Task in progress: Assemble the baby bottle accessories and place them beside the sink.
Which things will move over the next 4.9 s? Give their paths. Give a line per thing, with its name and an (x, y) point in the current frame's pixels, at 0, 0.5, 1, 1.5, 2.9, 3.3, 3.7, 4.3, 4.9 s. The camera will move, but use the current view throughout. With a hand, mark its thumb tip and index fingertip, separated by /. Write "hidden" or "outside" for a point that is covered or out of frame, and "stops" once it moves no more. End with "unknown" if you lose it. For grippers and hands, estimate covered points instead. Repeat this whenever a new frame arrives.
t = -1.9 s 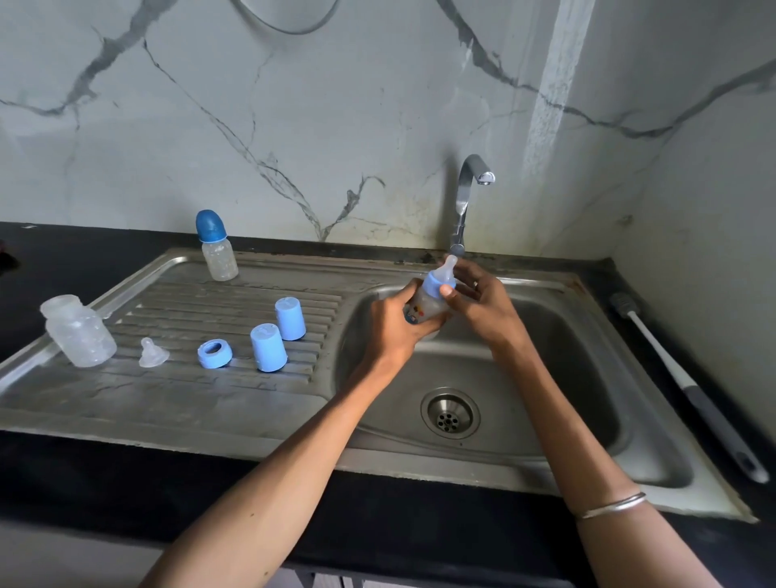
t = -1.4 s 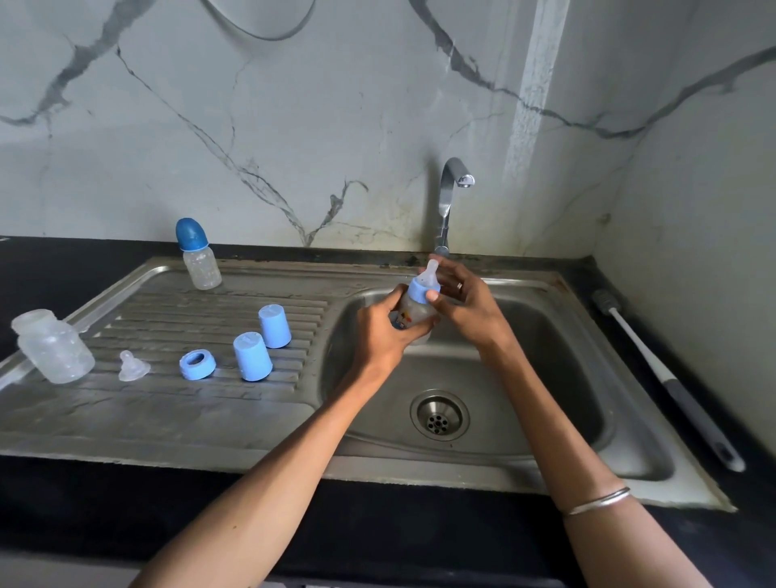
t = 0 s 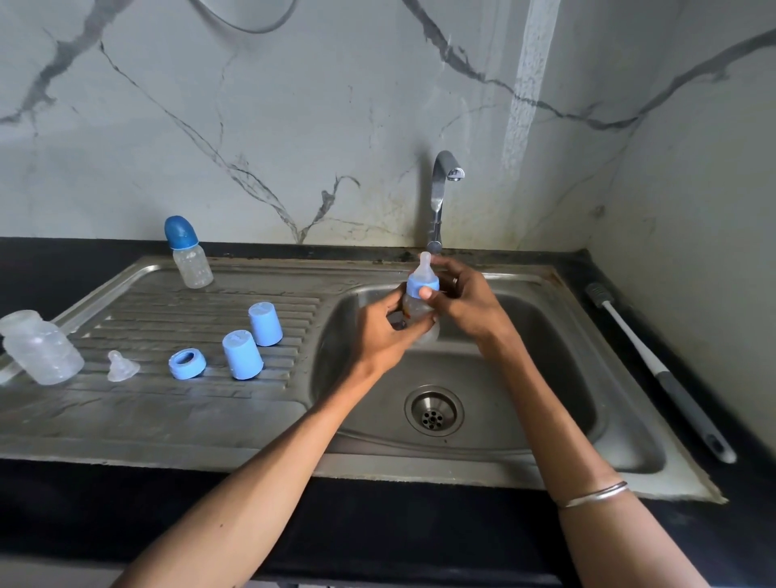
clear baby bottle with orange print: (417, 308) (406, 305) (372, 297) (245, 281) (379, 304) (383, 316) (378, 317) (389, 312) (381, 306)
blue collar with fitted nipple: (422, 284) (415, 282) (376, 274) (239, 245) (383, 280) (387, 297) (385, 300) (394, 295) (383, 286)
light blue bottle cap: (266, 324) (266, 324) (266, 324) (266, 324) (411, 232) (394, 272) (395, 275) (401, 270) (389, 260)
left hand: (434, 317)/(421, 286) (432, 312)/(416, 284) (397, 306)/(375, 291) (268, 276)/(242, 275) (398, 313)/(382, 295) (404, 323)/(385, 311) (394, 322)/(381, 312) (411, 319)/(394, 299) (404, 308)/(387, 298)
right hand: (417, 291)/(422, 260) (403, 292)/(426, 266) (422, 272)/(409, 274) (279, 324)/(282, 294) (413, 225)/(417, 207) (391, 269)/(395, 249) (381, 272)/(405, 264) (403, 288)/(400, 263) (376, 284)/(393, 263)

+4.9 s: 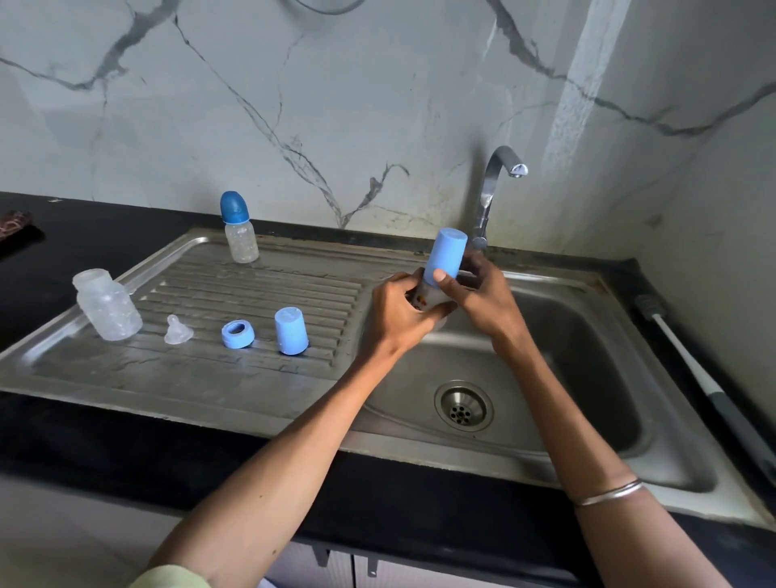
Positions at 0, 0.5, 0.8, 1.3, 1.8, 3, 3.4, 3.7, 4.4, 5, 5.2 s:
clear baby bottle with orange print: (430, 297) (431, 299) (435, 299) (431, 302) (430, 304) (295, 235) (290, 242) (295, 248) stops
blue collar with fitted nipple: (435, 278) (439, 277) (440, 278) (440, 282) (441, 280) (287, 208) (284, 221) (291, 228) stops
light blue bottle cap: (446, 252) (449, 257) (449, 253) (450, 258) (449, 258) (280, 184) (279, 201) (289, 208) stops
left hand: (454, 302)/(436, 290) (455, 304)/(439, 287) (457, 303)/(443, 284) (451, 308)/(443, 294) (453, 310)/(443, 289) (307, 237)/(287, 223) (302, 243)/(284, 230) (306, 250)/(286, 232) (260, 245)/(262, 240) (194, 330)/(178, 316) (179, 338)/(169, 337)
right hand: (431, 274)/(447, 256) (424, 273)/(454, 265) (435, 270)/(447, 255) (423, 276)/(456, 261) (420, 277)/(459, 266) (373, 244)/(373, 237) (353, 248)/(352, 243) (352, 253)/(350, 248) (313, 240)/(304, 230) (221, 334)/(217, 311) (230, 339)/(226, 325)

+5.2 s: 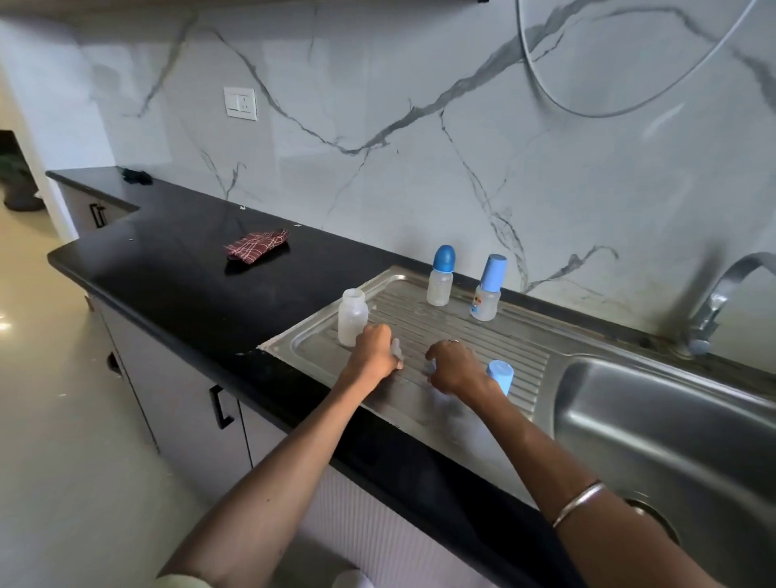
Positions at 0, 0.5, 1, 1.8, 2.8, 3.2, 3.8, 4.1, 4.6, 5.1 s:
clear silicone nipple: (396, 350) (421, 338) (586, 333) hidden hidden (702, 399) (703, 396) (704, 404) (701, 403) (704, 394)
blue collar ring: (432, 366) (450, 344) (604, 334) (687, 392) (665, 393) (664, 393) (664, 393) (664, 402) (657, 399) (662, 390)
left hand: (394, 359)/(387, 356) (425, 345)/(425, 337) (587, 352)/(593, 334) (678, 394)/(698, 396) (671, 408)/(682, 388) (667, 408)/(687, 391) (670, 404)/(699, 384) (670, 410)/(692, 393) (668, 404)/(690, 393) (673, 402)/(685, 382)
right hand: (437, 374)/(432, 360) (442, 359)/(446, 329) (589, 342)/(607, 317) (674, 404)/(706, 389) (687, 402)/(687, 380) (696, 395)/(689, 376) (691, 392)/(685, 389) (689, 400)/(687, 394) (693, 399)/(683, 395) (697, 392)/(697, 377)

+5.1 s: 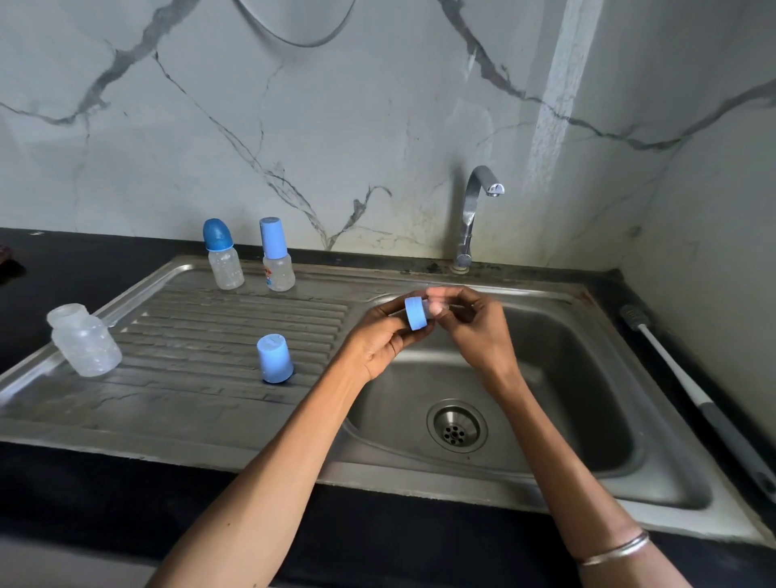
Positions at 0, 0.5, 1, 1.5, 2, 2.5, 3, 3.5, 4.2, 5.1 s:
plain clear baby bottle: (85, 341) (85, 341) (85, 341) (85, 341) (85, 341) (85, 341) (80, 333) (185, 293) (400, 316) (415, 327)
clear silicone nipple: (434, 308) (429, 319) (432, 313) (427, 314) (391, 313) (237, 302) (161, 299) (239, 265) (440, 280) (452, 289)
blue collar ring: (416, 313) (414, 318) (415, 311) (411, 310) (373, 310) (217, 306) (141, 307) (219, 273) (421, 295) (434, 304)
left hand: (424, 321)/(431, 300) (421, 323)/(429, 308) (417, 322)/(425, 304) (419, 317)/(424, 302) (390, 323)/(381, 298) (81, 306)/(72, 299) (124, 354)/(84, 336) (202, 324)/(187, 286) (413, 344)/(404, 301) (425, 351)/(415, 308)
right hand: (431, 307)/(430, 294) (426, 319)/(426, 309) (427, 312)/(427, 304) (424, 312)/(424, 297) (387, 317)/(391, 303) (231, 303)/(234, 292) (152, 300)/(157, 292) (232, 261)/(235, 259) (428, 280)/(429, 288) (440, 285)/(434, 304)

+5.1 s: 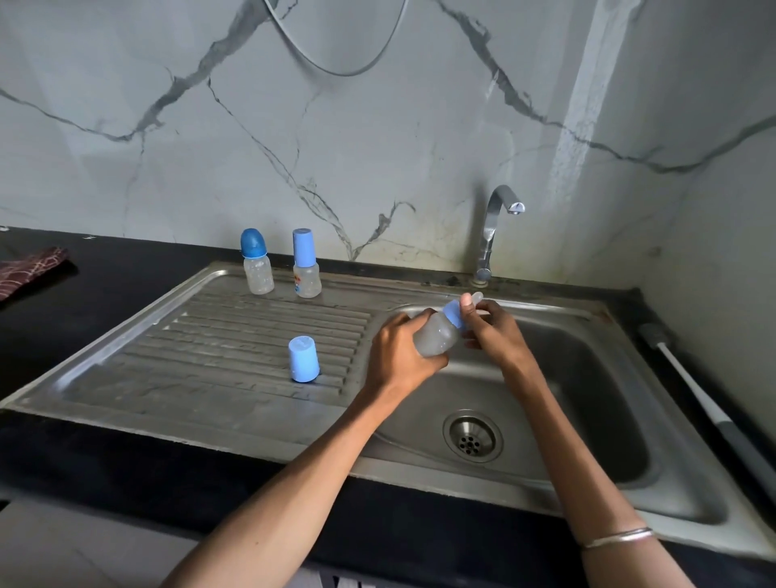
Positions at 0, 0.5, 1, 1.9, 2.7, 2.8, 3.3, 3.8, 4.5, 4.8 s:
light blue bottle cap: (303, 359) (303, 359) (303, 359) (303, 359) (303, 359) (303, 359) (303, 359) (303, 359) (358, 321) (442, 287)
plain clear baby bottle: (436, 335) (431, 330) (431, 331) (435, 334) (435, 335) (430, 334) (427, 326) (348, 300) (308, 307) (383, 325)
clear silicone nipple: (473, 299) (463, 294) (462, 297) (463, 299) (460, 299) (456, 297) (445, 283) (355, 251) (312, 257) (390, 279)
blue collar ring: (455, 313) (449, 308) (449, 309) (450, 313) (450, 310) (447, 309) (439, 299) (353, 271) (312, 277) (388, 297)
left hand: (445, 358)/(437, 317) (444, 352)/(431, 321) (441, 352)/(430, 324) (450, 356)/(437, 317) (453, 356)/(439, 326) (450, 354)/(434, 325) (451, 336)/(426, 308) (378, 310)/(350, 302) (337, 320)/(311, 309) (411, 340)/(385, 327)
right hand: (461, 295)/(455, 313) (447, 310)/(456, 303) (448, 317)/(455, 292) (450, 319)/(454, 291) (442, 317)/(458, 292) (436, 315)/(456, 291) (428, 297)/(455, 278) (338, 374)/(354, 342) (348, 335)/(362, 311) (436, 292)/(442, 276)

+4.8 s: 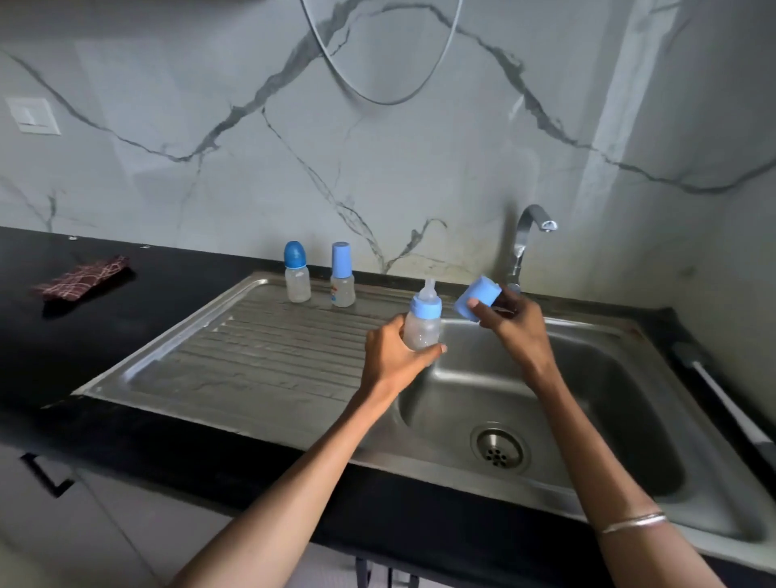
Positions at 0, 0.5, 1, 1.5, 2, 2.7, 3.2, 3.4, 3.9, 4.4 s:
light blue bottle cap: (478, 298) (500, 292) (481, 313) (481, 303) (473, 307) (467, 298) (461, 300) (448, 292) (389, 260) (386, 262)
plain clear baby bottle: (421, 332) (462, 349) (455, 351) (458, 344) (455, 348) (459, 345) (454, 345) (440, 336) (389, 294) (385, 291)
clear silicone nipple: (428, 290) (477, 317) hidden hidden hidden hidden hidden hidden hidden hidden
blue collar ring: (426, 307) (471, 331) (467, 334) (468, 325) (465, 327) (461, 322) (457, 323) (443, 316) (388, 278) (386, 278)
left hand: (447, 347)/(422, 335) (481, 371)/(463, 351) (469, 368)/(452, 353) (473, 361)/(456, 352) (474, 363)/(456, 340) (480, 359)/(463, 342) (477, 358)/(456, 331) (462, 348)/(433, 322) (403, 304)/(388, 294) (399, 302)/(384, 291)
right hand: (472, 303)/(477, 288) (496, 296)/(501, 280) (473, 319)/(476, 309) (471, 314)/(473, 303) (448, 322)/(480, 314) (461, 319)/(467, 306) (453, 322)/(473, 306) (463, 314)/(473, 303) (442, 311)/(446, 308) (427, 309)/(429, 308)

